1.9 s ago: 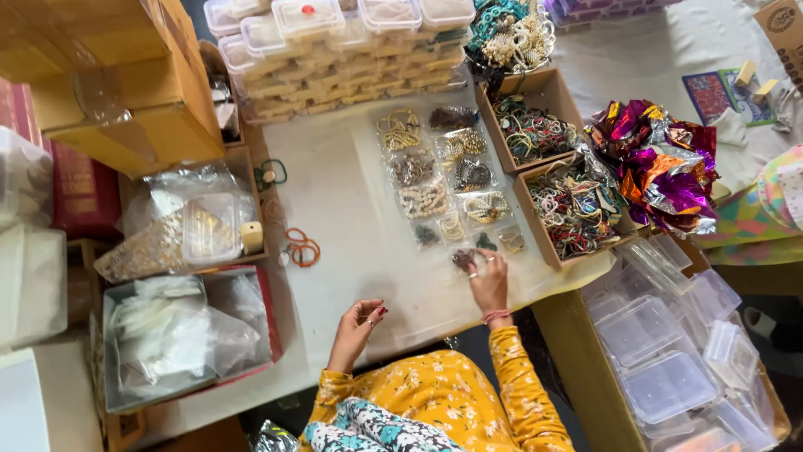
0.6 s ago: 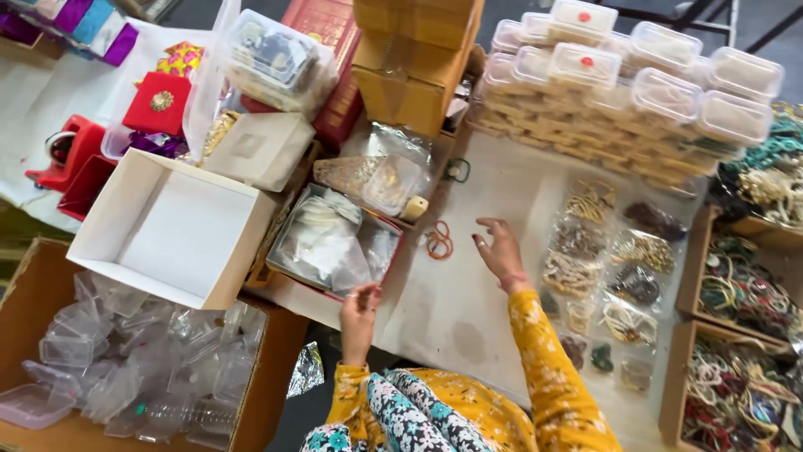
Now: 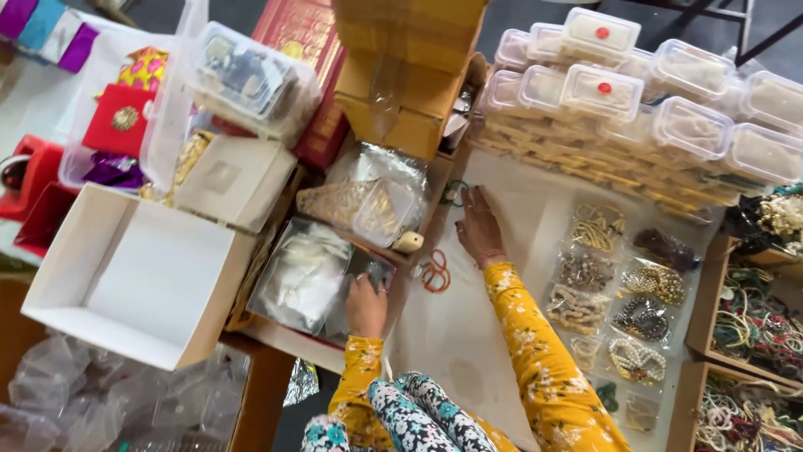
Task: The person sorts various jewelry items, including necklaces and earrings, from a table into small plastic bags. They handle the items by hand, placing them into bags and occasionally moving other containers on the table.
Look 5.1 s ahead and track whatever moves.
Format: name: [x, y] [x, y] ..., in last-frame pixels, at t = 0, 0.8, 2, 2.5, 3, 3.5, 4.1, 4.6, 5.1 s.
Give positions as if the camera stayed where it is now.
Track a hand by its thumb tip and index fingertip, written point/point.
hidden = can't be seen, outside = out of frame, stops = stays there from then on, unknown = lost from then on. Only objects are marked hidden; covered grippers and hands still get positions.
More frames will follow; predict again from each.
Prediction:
green bead necklace with white pendant: [455, 193] [477, 216] [489, 221] stops
orange bead necklace with white pendant: [434, 271] [434, 271] [434, 271] [434, 271] [434, 271] [434, 271] hidden hidden [549, 336]
small clear zip bag: [374, 272] [365, 292] [536, 322] [532, 329] [522, 331] [523, 324] [482, 276] [500, 296] [521, 317]
left hand: [380, 283]/[366, 275] [374, 288]/[370, 290] [524, 318]/[527, 314] [526, 330]/[522, 320] [517, 332]/[513, 323] [525, 332]/[530, 303] [514, 290]/[481, 259] [521, 311]/[500, 279] [536, 333]/[525, 300]
right hand: [457, 225]/[464, 190] [482, 252]/[493, 224] [553, 324]/[550, 309] [544, 342]/[564, 323] [529, 344]/[539, 335] [528, 328]/[525, 322] [473, 285]/[476, 267] [512, 309]/[512, 303] [560, 332]/[556, 320]

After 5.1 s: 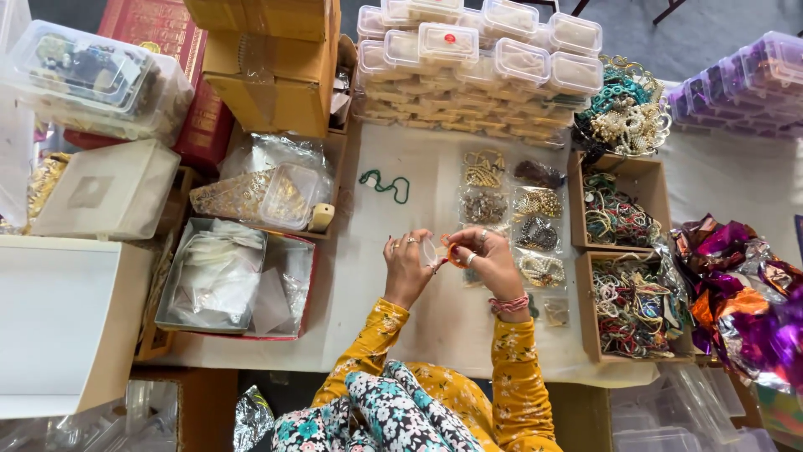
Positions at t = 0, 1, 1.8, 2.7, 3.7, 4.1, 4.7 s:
orange bead necklace with white pendant: [452, 252] [451, 258] [435, 264] [434, 262] [444, 266] [441, 268] [439, 276]
small clear zip bag: [428, 250] [437, 266] [435, 266] [433, 265] [444, 264] [440, 267] [438, 272]
left hand: [444, 259]/[427, 235] [445, 272]/[438, 248] [451, 268]/[435, 250] [450, 269]/[434, 236] [439, 271]/[443, 262] [428, 257]/[440, 253] [434, 265]/[445, 254]
right hand: [459, 247]/[454, 238] [448, 264]/[449, 249] [445, 265]/[438, 254] [444, 264]/[447, 256] [456, 267]/[452, 258] stops

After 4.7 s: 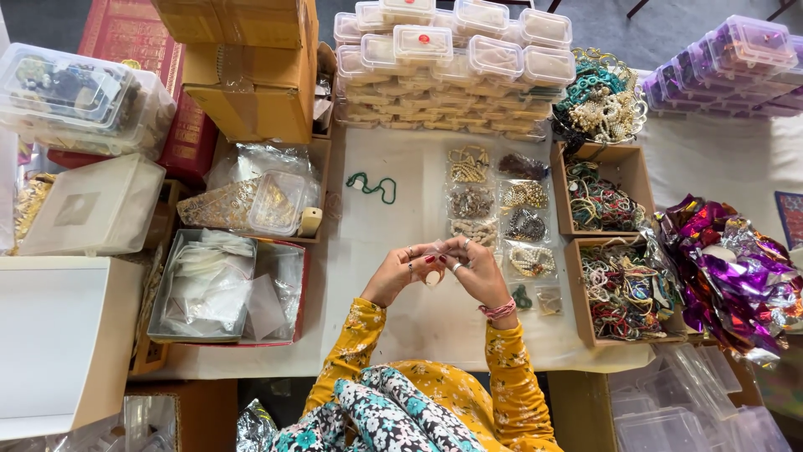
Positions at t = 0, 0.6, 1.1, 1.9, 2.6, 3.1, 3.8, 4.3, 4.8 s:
orange bead necklace with white pendant: [433, 266] [428, 261] [442, 252] [439, 261] [468, 262] [421, 244] [483, 264] [468, 299] [468, 300]
small clear zip bag: [433, 264] [428, 258] [442, 248] [441, 257] [469, 259] [422, 237] [486, 262] [469, 296] [468, 298]
left hand: [428, 257]/[439, 247] [422, 246]/[433, 245] [429, 242]/[441, 235] [430, 246]/[432, 248] [429, 246]/[435, 244] [406, 235]/[417, 237] [414, 240]/[421, 235] stops
right hand: [445, 257]/[441, 248] [449, 254]/[451, 240] [444, 247]/[445, 236] [457, 255]/[452, 247] [487, 263]/[484, 251] [443, 246]/[438, 238] [500, 270]/[498, 264] [480, 298]/[485, 289] [491, 301]/[508, 280]

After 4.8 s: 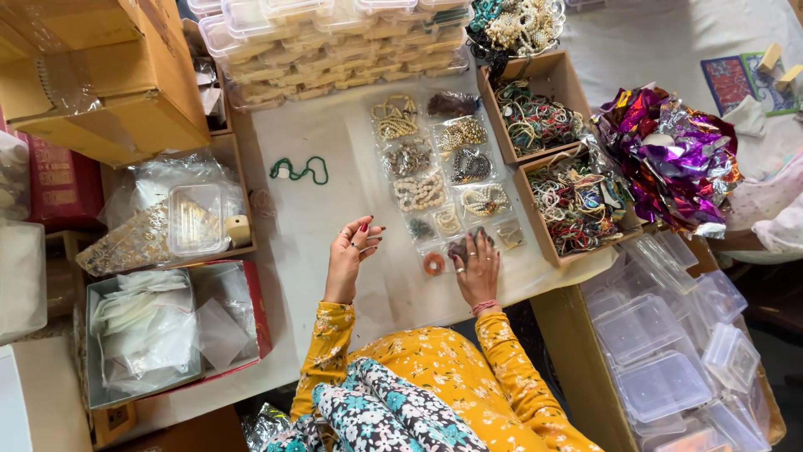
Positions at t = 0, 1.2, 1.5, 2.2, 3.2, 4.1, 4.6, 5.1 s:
small clear bag of maroon beads: [459, 250] [459, 250] [466, 247] [483, 245] stops
shiny purple foil sheet: hidden hidden hidden [422, 330] [422, 330] outside outside outside
left hand: [364, 226]/[370, 219] [364, 227]/[371, 220] [364, 227]/[370, 221] [365, 228]/[371, 222] [345, 228]/[350, 217] outside [246, 323]/[229, 316] [260, 289]/[233, 280]
right hand: [456, 258]/[467, 233] [470, 258]/[485, 233] [456, 276]/[465, 247] [484, 263]/[504, 239] [429, 282]/[435, 251] [448, 266]/[445, 241] [324, 245]/[310, 229] [295, 234]/[283, 209]

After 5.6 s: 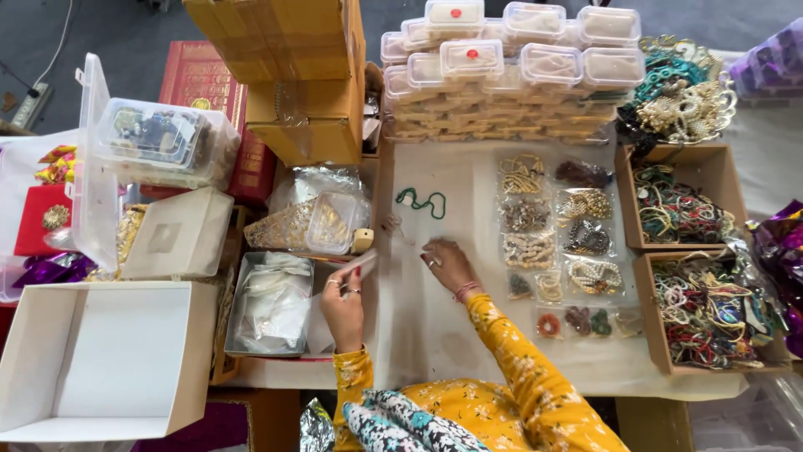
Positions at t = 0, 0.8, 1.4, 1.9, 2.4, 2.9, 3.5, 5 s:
pale pink bead necklace: [394, 226] [394, 226] [394, 226] [394, 226] [437, 247] [480, 267] [497, 249] [491, 258]
small clear zip bag: [358, 266] [443, 281] [448, 265] [416, 261] [402, 259] [468, 255] [480, 260] [477, 263]
left hand: [352, 272]/[349, 271] [451, 277]/[443, 276] [459, 283]/[447, 243] [431, 264]/[418, 248] [419, 262]/[403, 243] [482, 265]/[465, 237] [494, 276]/[472, 240] [488, 276]/[480, 245]
right hand: [427, 256]/[425, 246] [462, 286]/[467, 275] [452, 268]/[452, 265] [429, 234]/[425, 232] [410, 255]/[400, 238] [479, 268]/[480, 265] [504, 250]/[506, 241] [501, 269]/[494, 256]

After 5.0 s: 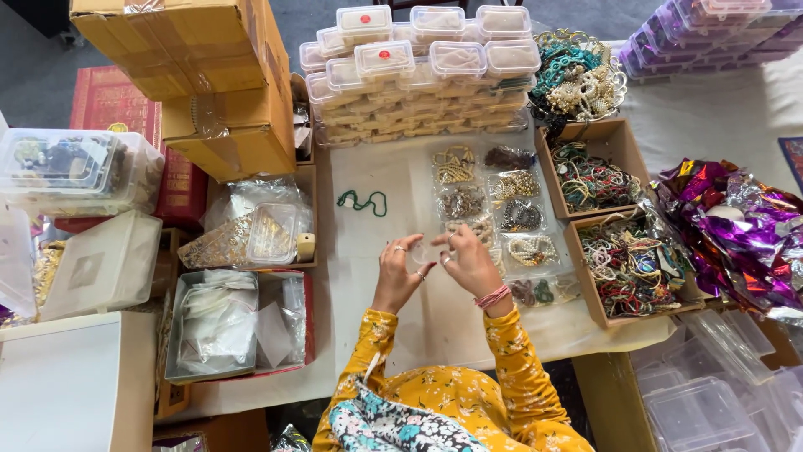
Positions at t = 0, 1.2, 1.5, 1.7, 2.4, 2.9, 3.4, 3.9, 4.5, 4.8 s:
pale pink bead necklace: [433, 247] [433, 229] [432, 238] [433, 240] [429, 244] [433, 251] [432, 255] [465, 263] [470, 298] [480, 299]
small clear zip bag: [420, 254] [431, 236] [430, 241] [432, 243] [429, 240] [433, 246] [432, 251] [465, 262] [470, 296] [480, 298]
left hand: [432, 265]/[421, 236] [448, 248]/[423, 218] [449, 249]/[426, 218] [450, 250]/[428, 219] [448, 251]/[428, 219] [437, 251]/[438, 240] [425, 241]/[429, 242] [419, 247]/[421, 242] [445, 285]/[440, 273] [466, 315]/[473, 296]
right hand: [442, 255]/[434, 243] [450, 216]/[434, 207] [447, 229]/[432, 220] [449, 230]/[435, 220] [434, 245]/[441, 220] [447, 247]/[446, 231] [448, 244]/[447, 240] [473, 250]/[473, 249] [494, 289]/[496, 276] [499, 303]/[499, 294]

